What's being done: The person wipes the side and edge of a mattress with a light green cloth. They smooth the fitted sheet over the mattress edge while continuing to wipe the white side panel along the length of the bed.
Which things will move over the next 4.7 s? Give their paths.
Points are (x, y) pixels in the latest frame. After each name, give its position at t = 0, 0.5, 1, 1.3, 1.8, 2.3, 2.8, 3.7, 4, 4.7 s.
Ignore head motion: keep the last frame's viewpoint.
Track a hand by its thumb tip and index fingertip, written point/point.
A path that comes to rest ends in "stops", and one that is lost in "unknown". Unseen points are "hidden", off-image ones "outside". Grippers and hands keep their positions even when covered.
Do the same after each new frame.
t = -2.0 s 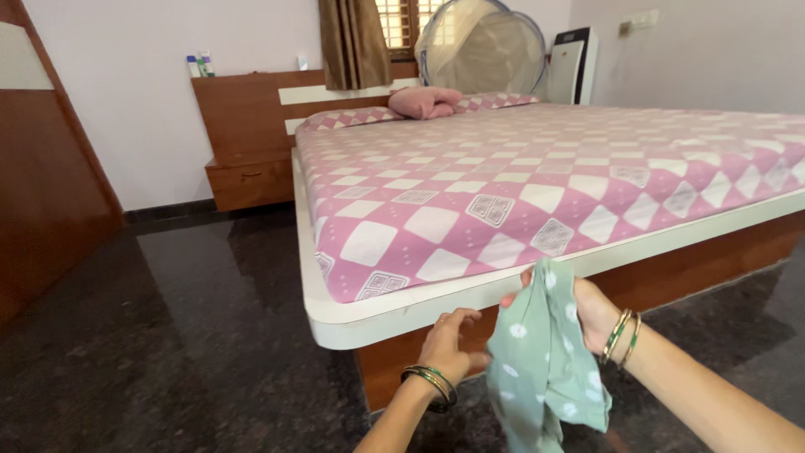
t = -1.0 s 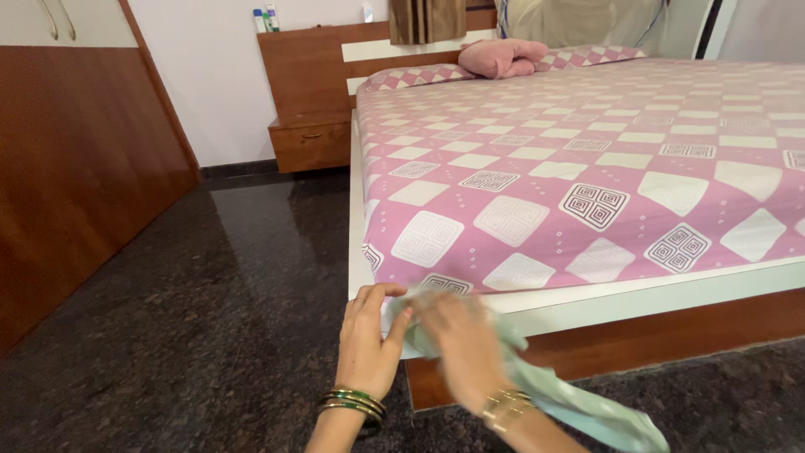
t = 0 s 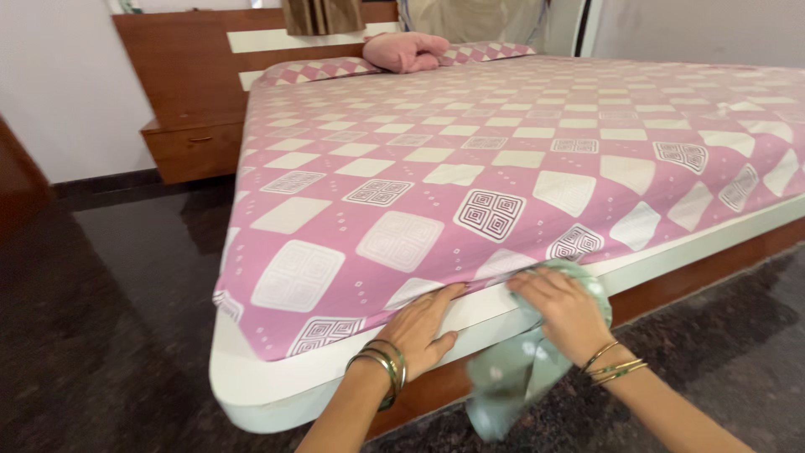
light green polka-dot cloth: (535, 352) (669, 345) (616, 314) (669, 309) (391, 425) (401, 403) (586, 344) (519, 384) (532, 350) (372, 450)
left hand: (455, 336)/(457, 287) (452, 337)/(448, 283) (446, 342)/(445, 291) (464, 328)/(459, 284) (261, 353)/(289, 344) (263, 408)/(269, 388) (441, 358)/(437, 307) (444, 360)/(429, 306) (443, 359)/(419, 323) (337, 357)/(368, 333)
right hand: (551, 299)/(512, 281) (574, 315)/(544, 277) (636, 290)/(629, 245) (693, 284)/(684, 260) outside/(354, 437) (432, 394)/(383, 394) (534, 360)/(531, 287) (520, 386)/(530, 306) (531, 321)/(514, 292) (417, 398)/(405, 404)

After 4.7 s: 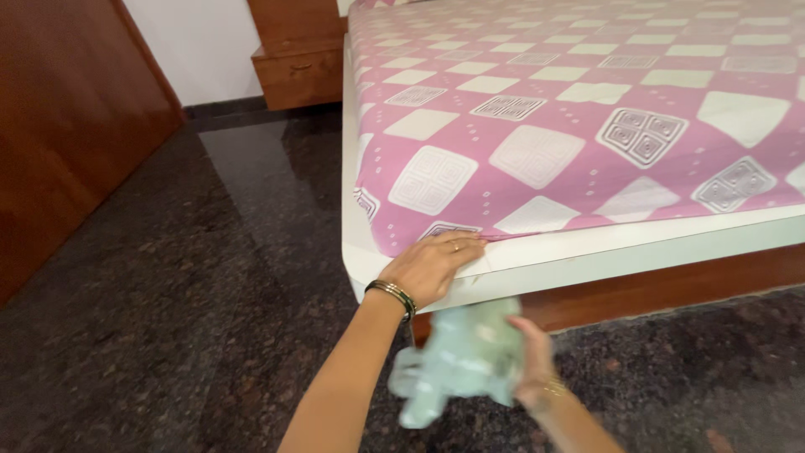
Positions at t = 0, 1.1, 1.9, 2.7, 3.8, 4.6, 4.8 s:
light green polka-dot cloth: (463, 356) (453, 351) (643, 373) (505, 322) (511, 337) (503, 334) (547, 341)
left hand: (451, 264)/(480, 248) (482, 274)/(500, 255) (478, 262)/(482, 249) (471, 278)/(489, 251) (471, 280)/(489, 250) (500, 287)/(504, 256) (581, 282)/(593, 244)
right hand: (510, 320)/(496, 325) (532, 284)/(500, 269) (647, 345)/(649, 340) (432, 320)/(414, 311) (514, 324)/(510, 308) (522, 281)/(529, 270) (574, 287)/(585, 282)

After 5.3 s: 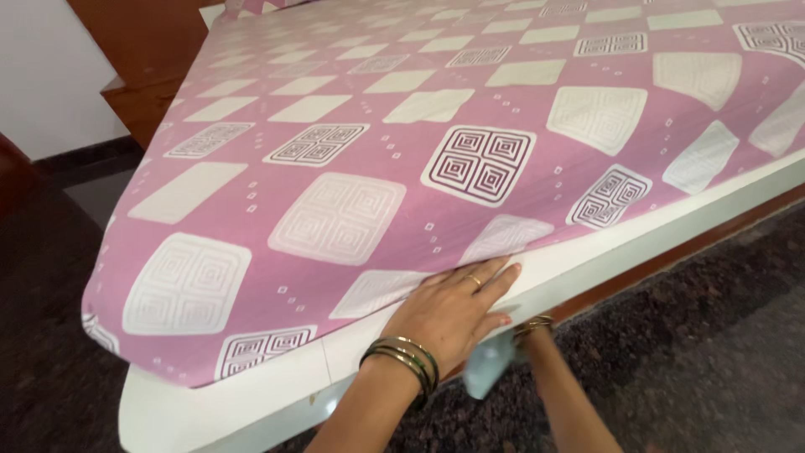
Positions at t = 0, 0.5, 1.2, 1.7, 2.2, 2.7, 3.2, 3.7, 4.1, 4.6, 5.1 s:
light green polka-dot cloth: (488, 362) (461, 397) (678, 289) (721, 405) outside outside (780, 244) (716, 275) (677, 294) stops
left hand: (514, 317)/(516, 266) (513, 317)/(518, 267) (509, 317)/(514, 265) (480, 288)/(479, 241) (470, 273)/(473, 228) (577, 201)/(578, 170) (608, 167)/(620, 139) (605, 157)/(609, 138) (671, 139)/(660, 129) (672, 176)/(681, 150) (669, 153)/(686, 131)
right hand: (489, 287)/(510, 255) (473, 365)/(456, 350) (721, 289)/(697, 270) outside/(756, 388) outside outside (785, 229)/(770, 181) (683, 277)/(672, 269) (729, 130)/(719, 111) (711, 124)/(709, 132) (729, 135)/(707, 140)

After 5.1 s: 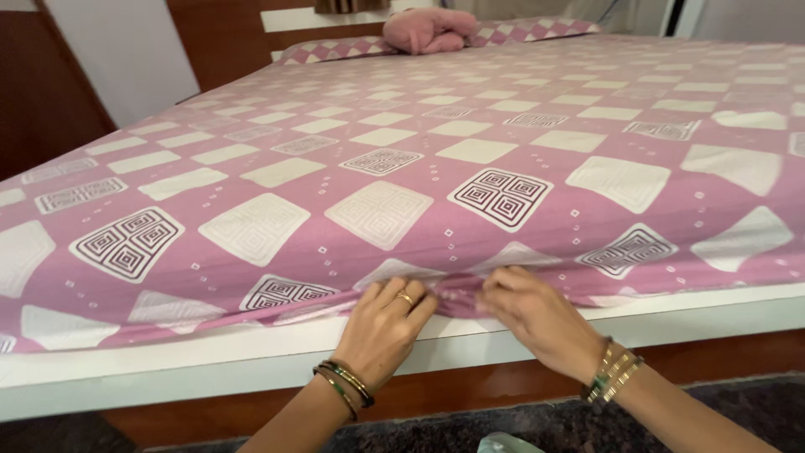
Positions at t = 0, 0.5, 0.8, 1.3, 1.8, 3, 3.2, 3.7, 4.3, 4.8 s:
left hand: (416, 309)/(432, 293) (401, 286)/(417, 276) (410, 322)/(438, 302) (422, 316)/(438, 303) (421, 348)/(436, 289) (388, 367)/(404, 303) (393, 361)/(413, 302) (408, 359)/(426, 295) (501, 348)/(516, 291) (511, 354)/(529, 292)
right hand: (481, 310)/(478, 306) (491, 295)/(492, 289) (490, 303)/(510, 287) (483, 326)/(480, 301) (491, 353)/(463, 282) (469, 380)/(442, 297) (468, 378)/(445, 292) (472, 362)/(448, 297) (563, 356)/(549, 283) (571, 362)/(554, 281)

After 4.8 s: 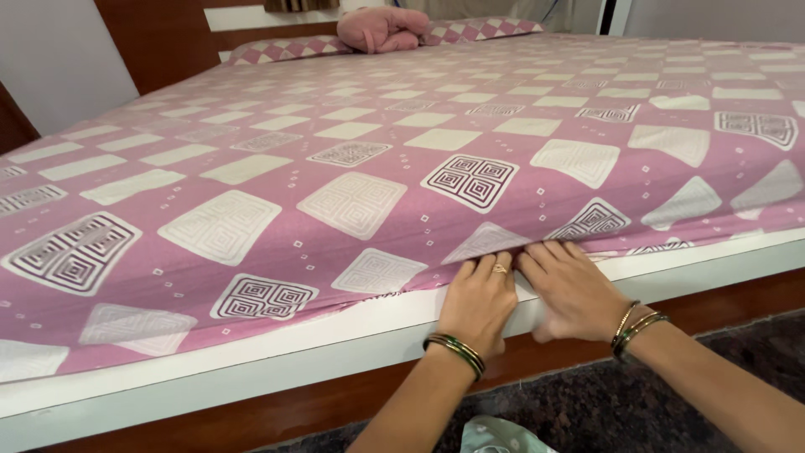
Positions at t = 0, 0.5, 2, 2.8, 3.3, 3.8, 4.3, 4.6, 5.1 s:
light green polka-dot cloth: (503, 438) (503, 438) (503, 438) (503, 438) (503, 438) (503, 438) (503, 438) outside (427, 444)
left hand: (491, 333)/(503, 273) (483, 323)/(502, 269) (538, 324)/(552, 260) (548, 319)/(549, 270) (539, 327)/(553, 268) (545, 332)/(558, 276) (494, 417)/(520, 366) outside (408, 377)/(412, 349)
right hand: (544, 334)/(523, 261) (537, 329)/(526, 265) (576, 317)/(578, 254) (575, 324)/(564, 258) (586, 321)/(586, 251) (591, 325)/(577, 261) outside/(545, 449) outside outside/(435, 378)

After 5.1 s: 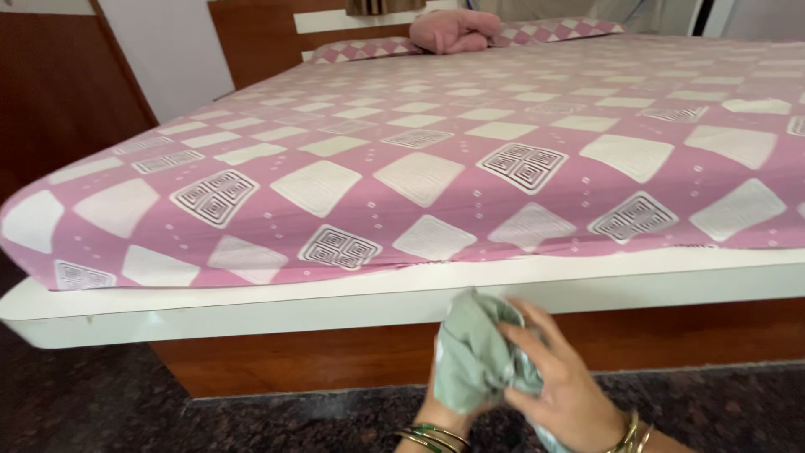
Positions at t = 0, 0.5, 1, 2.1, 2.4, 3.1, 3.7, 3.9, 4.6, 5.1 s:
light green polka-dot cloth: (484, 356) (543, 270) outside (796, 297) (451, 322) (681, 287) (737, 296) outside (345, 332) (502, 337)
left hand: (469, 330)/(474, 310) (467, 289)/(464, 266) (601, 307)/(615, 265) (566, 239)/(571, 225) (410, 208)/(442, 232) (429, 245)/(430, 251) (444, 263)/(452, 251) (446, 262)/(452, 251) (396, 262)/(419, 252) (398, 260)/(419, 252)
right hand: (499, 389)/(494, 321) (526, 304)/(501, 263) outside (721, 304)/(721, 270) (412, 339)/(385, 323) (681, 295)/(710, 241) (766, 303)/(797, 251) outside (421, 313)/(405, 295) (594, 292)/(578, 284)

